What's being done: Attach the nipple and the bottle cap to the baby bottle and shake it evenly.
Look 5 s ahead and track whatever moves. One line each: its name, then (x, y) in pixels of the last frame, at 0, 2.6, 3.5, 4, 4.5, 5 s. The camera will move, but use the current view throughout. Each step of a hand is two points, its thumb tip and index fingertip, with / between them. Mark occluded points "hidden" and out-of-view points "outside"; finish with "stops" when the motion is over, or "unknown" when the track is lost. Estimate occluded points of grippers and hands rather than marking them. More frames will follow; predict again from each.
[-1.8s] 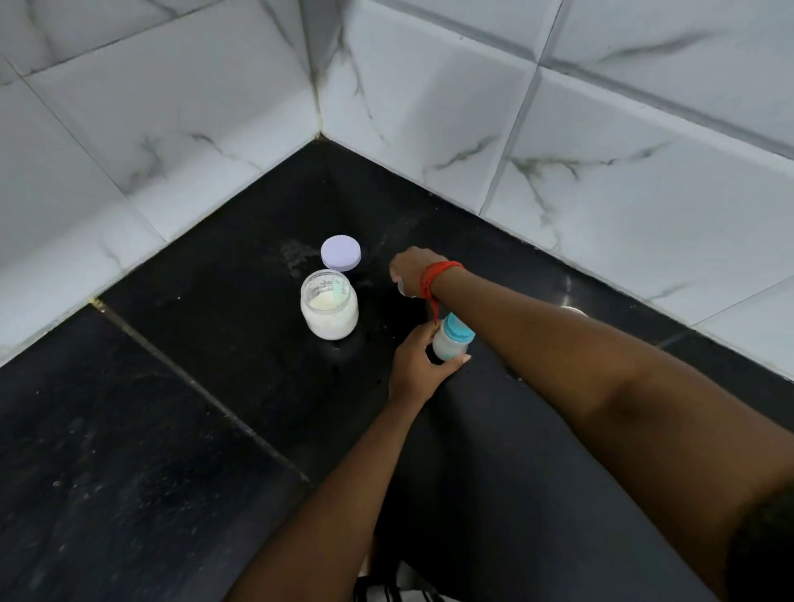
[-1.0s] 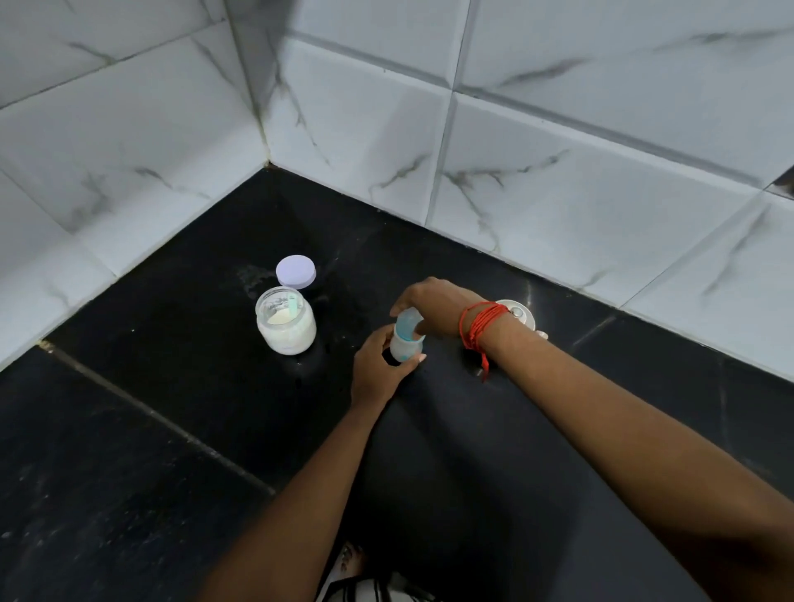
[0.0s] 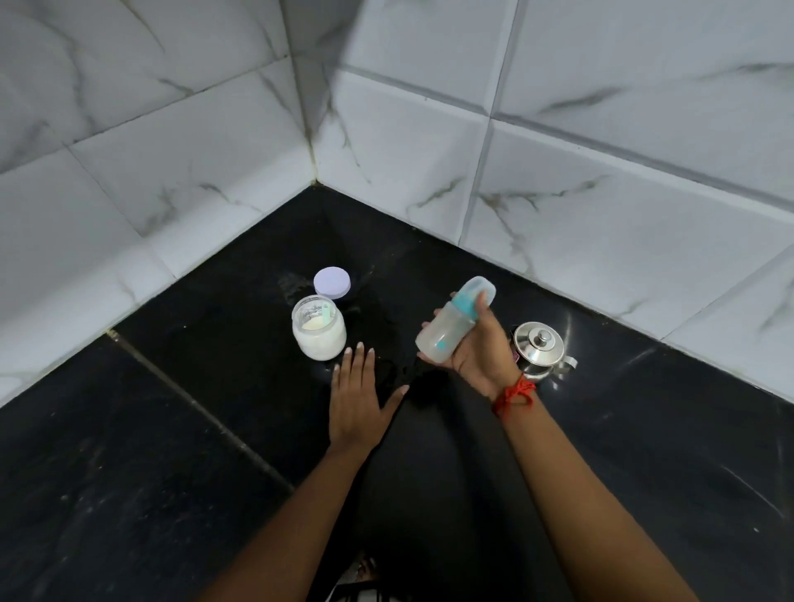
baby bottle with teal collar: (450, 325) (529, 280) (490, 330) (478, 324) (511, 342) (573, 300)
clear bottle cap: (478, 293) (596, 252) (516, 285) (493, 278) (557, 295) (647, 291)
right hand: (477, 293)/(445, 303) (584, 225)/(505, 253) (542, 252)/(480, 296) (556, 243)/(490, 284) (616, 312)/(508, 286) (627, 262)/(556, 273)

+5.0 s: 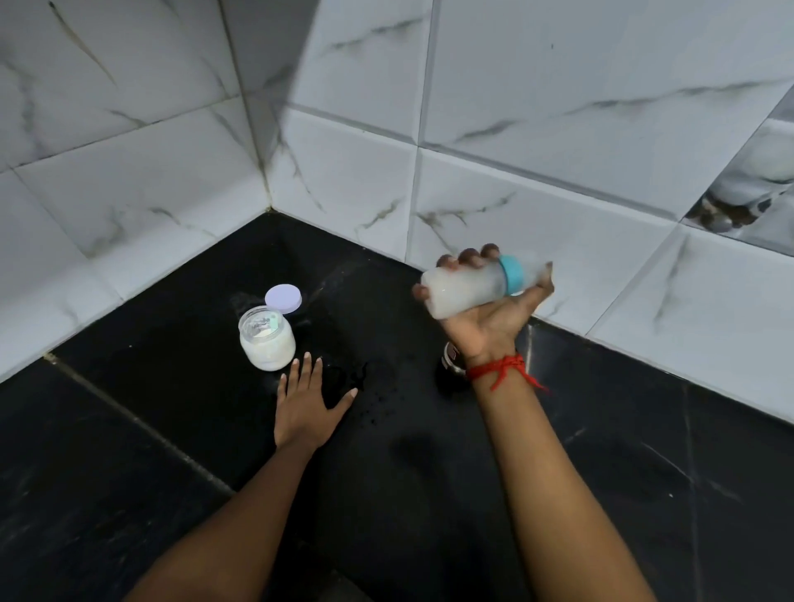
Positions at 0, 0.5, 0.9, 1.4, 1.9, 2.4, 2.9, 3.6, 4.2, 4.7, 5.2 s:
baby bottle with teal collar: (475, 284) (457, 299) (415, 315) (473, 290) (488, 299) (447, 320) (423, 329) (447, 321) (443, 331) (440, 339) (438, 328)
clear bottle cap: (530, 272) (508, 277) (445, 274) (526, 282) (539, 299) (482, 286) (446, 288) (487, 288) (482, 295) (477, 302) (480, 288)
right hand: (514, 250)/(458, 261) (461, 262)/(395, 315) (457, 266)/(429, 298) (500, 268)/(445, 277) (516, 273)/(467, 280) (485, 274)/(468, 267) (454, 268)/(405, 305) (492, 272)/(443, 290) unknown

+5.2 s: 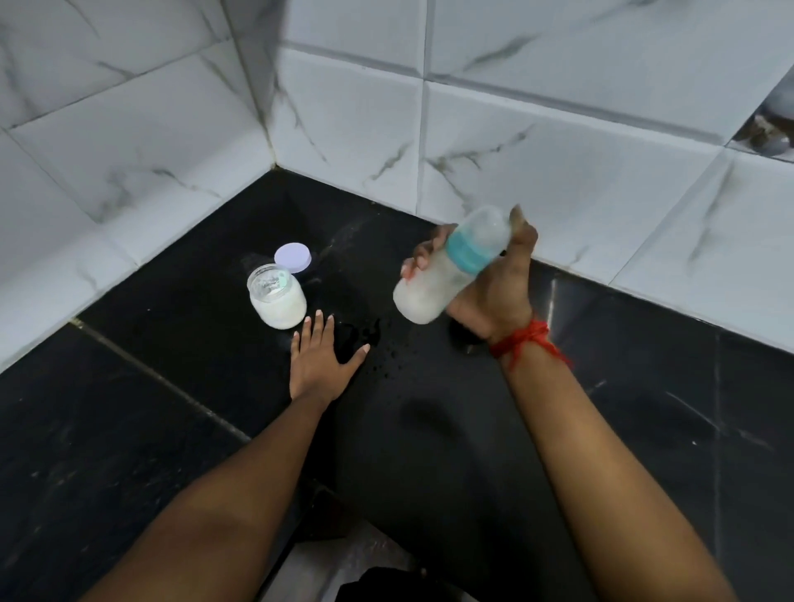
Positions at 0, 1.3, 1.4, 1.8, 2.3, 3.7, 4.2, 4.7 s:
baby bottle with teal collar: (443, 274) (431, 304) (451, 289) (456, 282) (448, 291) hidden (454, 288) (479, 275)
clear bottle cap: (488, 228) (467, 257) (501, 250) (499, 240) (500, 250) hidden (509, 247) (536, 250)
right hand: (547, 214)/(434, 244) (489, 233)/(429, 270) (503, 232)/(443, 256) (518, 218)/(458, 248) (509, 237)/(449, 258) unknown

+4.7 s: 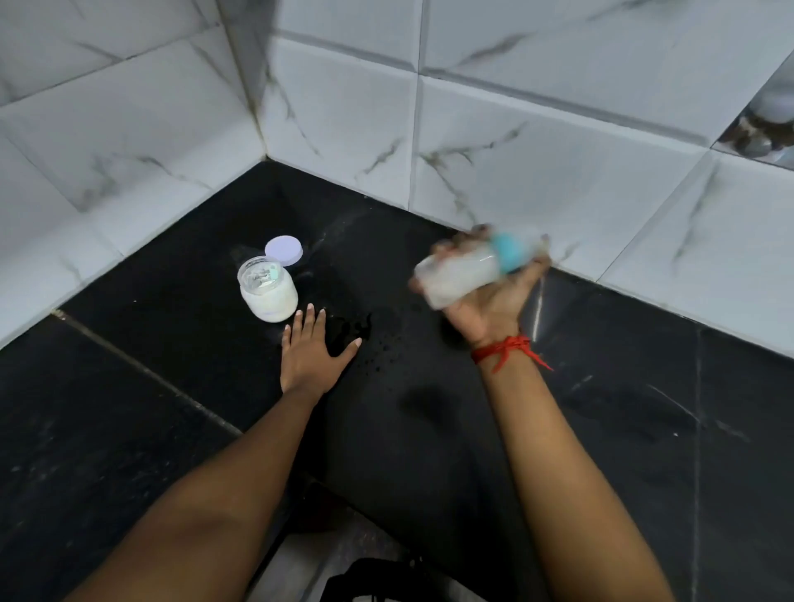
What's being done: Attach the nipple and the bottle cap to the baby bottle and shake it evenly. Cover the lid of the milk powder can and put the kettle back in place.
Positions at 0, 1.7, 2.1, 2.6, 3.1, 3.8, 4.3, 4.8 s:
baby bottle with teal collar: (471, 269) (483, 272) (448, 270) (392, 297) (388, 300) (382, 309) stops
clear bottle cap: (527, 245) (545, 246) (477, 225) (394, 275) (390, 277) hidden hidden hidden
lavender jar lid: (283, 249) (283, 249) (283, 249) (283, 249) (283, 249) (283, 249) (274, 244) (257, 274)
left hand: (354, 338)/(317, 309) (356, 338)/(318, 309) (355, 337)/(317, 308) (356, 337)/(318, 308) (355, 335)/(318, 305) (288, 309)/(230, 279) (286, 312)/(256, 279) (286, 320)/(258, 287)
right hand: (437, 292)/(423, 307) (550, 228)/(487, 240) (425, 285)/(437, 249) (381, 311)/(393, 281) (374, 315)/(387, 284) (289, 246)/(277, 210) (270, 260)/(263, 229) (270, 284)/(232, 262)

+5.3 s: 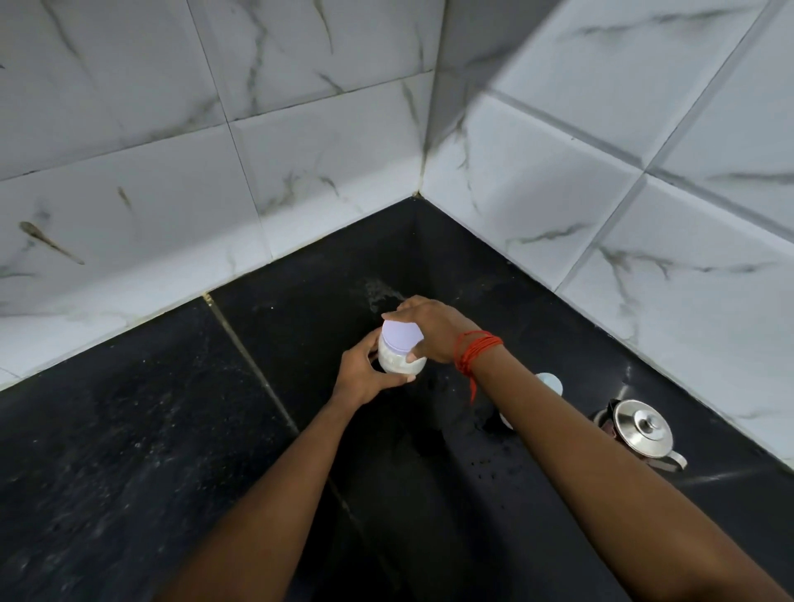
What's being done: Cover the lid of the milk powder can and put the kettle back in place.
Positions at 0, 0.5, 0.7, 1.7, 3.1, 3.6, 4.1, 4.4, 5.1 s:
left hand: (410, 384)/(392, 335) (411, 386)/(390, 336) (410, 385)/(392, 338) (410, 386)/(390, 337) (407, 387)/(393, 336) (410, 386)/(391, 340) (415, 419)/(371, 383) (433, 469)/(385, 429) (434, 465)/(388, 426)
right hand: (410, 360)/(388, 314) (395, 358)/(385, 320) (408, 347)/(380, 319) (404, 356)/(381, 319) (393, 333)/(428, 313) (399, 360)/(391, 315) (461, 360)/(475, 332) (606, 417)/(629, 385) (639, 442)/(659, 424)

